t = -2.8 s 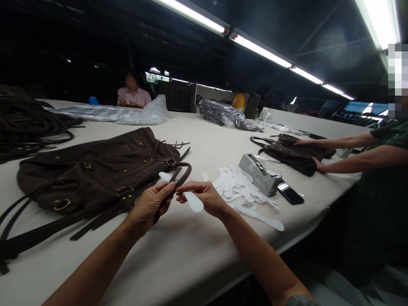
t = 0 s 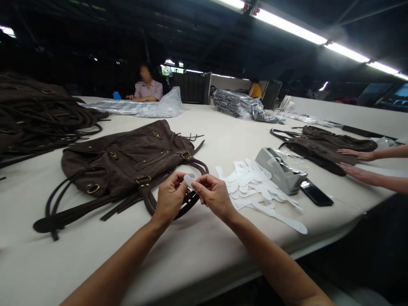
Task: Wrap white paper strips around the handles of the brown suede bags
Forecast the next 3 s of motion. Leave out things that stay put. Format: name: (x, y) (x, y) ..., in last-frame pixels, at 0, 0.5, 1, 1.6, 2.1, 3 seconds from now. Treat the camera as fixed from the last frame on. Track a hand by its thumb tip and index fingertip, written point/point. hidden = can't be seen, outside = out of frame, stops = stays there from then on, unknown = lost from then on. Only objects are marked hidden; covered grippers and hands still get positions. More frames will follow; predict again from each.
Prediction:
brown suede bag: (127, 163) (133, 162) (141, 160) (133, 163) (129, 163) (138, 157)
white paper strip: (189, 180) (197, 184) (204, 189) (197, 187) (196, 188) (200, 148)
left hand: (194, 179)/(191, 181) (193, 182)/(194, 185) (197, 193)/(198, 189) (191, 183)/(185, 188) (190, 179)/(187, 185) (185, 177)/(187, 181)
right hand: (193, 183)/(196, 187) (193, 183)/(200, 187) (193, 186)/(200, 192) (198, 180)/(201, 187) (198, 181)/(203, 194) (193, 155)/(194, 160)

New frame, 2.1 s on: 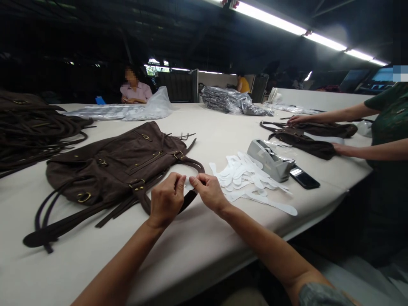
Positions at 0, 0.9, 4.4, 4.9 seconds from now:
brown suede bag: (118, 166) (109, 164) (186, 119) (186, 119)
brown suede bag: hidden hidden (58, 51) (134, 165)
white paper strip: (188, 184) (202, 144) (224, 135) (224, 135)
right hand: (190, 178)/(196, 189) (184, 153)/(186, 158) (156, 153)/(160, 145) (188, 152)/(184, 158)

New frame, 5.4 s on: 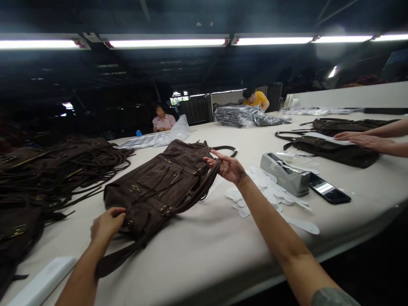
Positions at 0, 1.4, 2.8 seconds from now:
brown suede bag: (156, 187) (146, 192) (140, 196)
white paper strip: hidden (226, 185) (217, 185)
left hand: (124, 208)/(121, 206) (216, 193)/(216, 194) (211, 194)/(217, 205)
right hand: (217, 156)/(211, 150) (225, 180)/(228, 184) (216, 188)/(216, 188)

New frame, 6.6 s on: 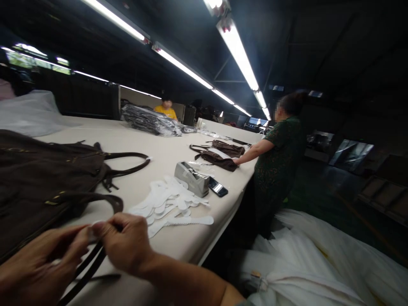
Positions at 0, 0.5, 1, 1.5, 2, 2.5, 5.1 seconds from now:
brown suede bag: (25, 200) outside hidden hidden hidden hidden outside
white paper strip: (94, 228) (100, 225) (111, 222) (95, 242) (84, 238) (108, 233) (116, 150)
right hand: (98, 224)/(105, 237) (114, 216)/(116, 234) (123, 216)/(126, 233) (117, 234)/(120, 258) (108, 265)/(89, 260) (100, 268)/(105, 231) (115, 146)/(123, 146)

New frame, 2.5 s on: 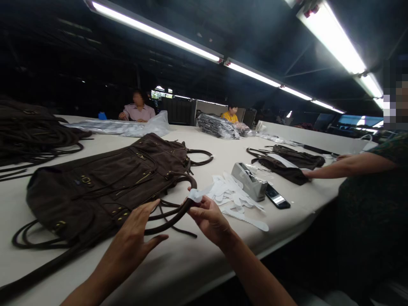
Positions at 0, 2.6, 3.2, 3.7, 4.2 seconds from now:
brown suede bag: (99, 189) (139, 148) (140, 144) (143, 143) (146, 141)
white paper strip: (195, 196) (194, 146) (188, 145) (187, 143) (191, 140)
left hand: (164, 232)/(160, 203) (63, 163)/(61, 164) (185, 144)/(182, 148) (186, 138)/(187, 143) (192, 132)/(190, 138)
right hand: (192, 213)/(192, 194) (194, 143)/(198, 144) (189, 143)/(193, 145) (188, 142)/(192, 144) (192, 137)/(191, 141)

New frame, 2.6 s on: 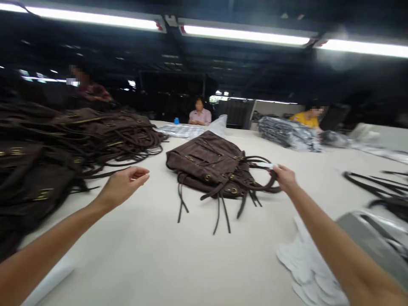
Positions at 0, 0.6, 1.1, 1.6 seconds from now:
brown suede bag: (205, 159) (208, 156) (212, 156) (216, 157)
white paper strip: (270, 167) (262, 164) (261, 161) (271, 159)
left hand: (150, 176)/(148, 175) (259, 163)/(253, 166) (262, 154)/(262, 162) (275, 149)/(271, 157)
right hand: (271, 163)/(277, 164) (264, 161)/(268, 164) (262, 159)/(267, 163) (272, 155)/(269, 160)

